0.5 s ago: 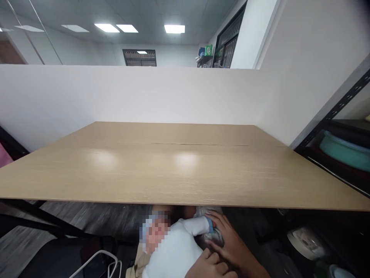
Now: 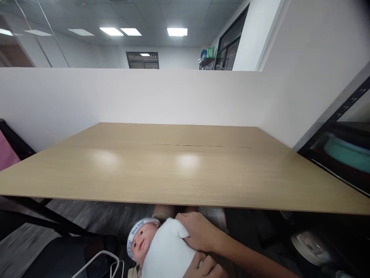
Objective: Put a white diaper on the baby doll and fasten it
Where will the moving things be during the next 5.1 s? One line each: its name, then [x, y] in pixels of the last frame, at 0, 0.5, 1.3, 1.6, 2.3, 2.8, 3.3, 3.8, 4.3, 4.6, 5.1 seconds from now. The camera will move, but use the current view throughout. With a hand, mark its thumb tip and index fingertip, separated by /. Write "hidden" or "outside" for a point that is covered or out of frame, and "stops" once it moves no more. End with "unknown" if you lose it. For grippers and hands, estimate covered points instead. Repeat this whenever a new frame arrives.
baby doll in white outfit: [171, 256] [203, 242] [203, 211] [199, 204] [191, 167] [190, 149] [189, 147] stops
right hand: [186, 235]/[180, 228] [224, 223]/[214, 204] [228, 191]/[228, 189] [223, 188]/[224, 186] [208, 156]/[212, 154] [204, 142]/[208, 140] [204, 143]/[209, 139] [213, 148]/[216, 145] [217, 144]/[216, 144] stops

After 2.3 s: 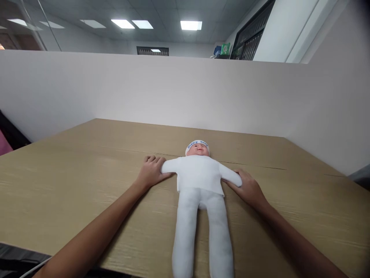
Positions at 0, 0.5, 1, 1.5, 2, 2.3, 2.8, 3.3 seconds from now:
baby doll in white outfit: [200, 189] [198, 161] [197, 158] stops
left hand: [174, 173]/[165, 165] [174, 151]/[167, 145] [172, 151]/[167, 144] [165, 154]/[160, 149] [158, 148]/[158, 149] stops
right hand: [226, 180]/[230, 175] [219, 155]/[224, 152] [219, 157]/[225, 151] [231, 164]/[234, 159] [236, 159]/[234, 158] stops

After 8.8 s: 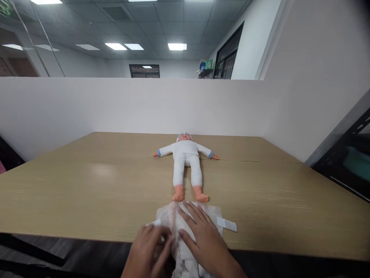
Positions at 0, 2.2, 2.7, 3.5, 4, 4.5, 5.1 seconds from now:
baby doll in white outfit: [186, 157] [178, 142] [179, 144] [181, 154] stops
white diaper with orange print: [190, 236] hidden [184, 178] stops
left hand: [169, 229]/[172, 227] [192, 147]/[195, 139] [194, 157]/[196, 148] [161, 188]/[175, 181] [159, 190]/[175, 182] [164, 181]/[176, 178] [177, 188]/[177, 181]

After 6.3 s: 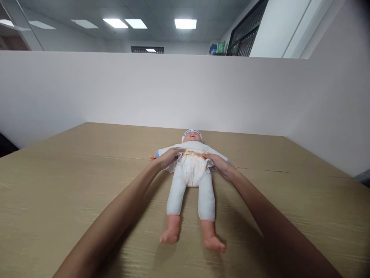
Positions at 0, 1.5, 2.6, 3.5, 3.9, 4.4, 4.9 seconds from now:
white diaper with orange print: [193, 168] [194, 179] [192, 180] [190, 182] [190, 183] [193, 182] [193, 183]
left hand: [188, 151]/[189, 153] [216, 178]/[210, 167] [210, 183]/[209, 159] [165, 178]/[160, 178] [166, 164]/[162, 173] [182, 158]/[180, 170] [183, 170]/[179, 166]

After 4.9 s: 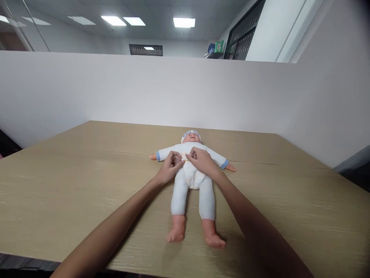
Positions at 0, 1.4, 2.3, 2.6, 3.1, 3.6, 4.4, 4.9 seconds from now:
left hand: [185, 161]/[180, 159] [191, 187]/[185, 190] [188, 185]/[186, 186] [188, 183]/[186, 179] [188, 184]/[186, 182] [188, 178]/[180, 175] [188, 176]/[185, 181] [188, 177]/[184, 182]
right hand: [187, 154]/[192, 158] [199, 188]/[201, 192] [194, 190]/[194, 187] [192, 189]/[195, 187] [192, 187]/[196, 187] [198, 184]/[203, 180] [198, 182]/[201, 186] [198, 180]/[202, 186]

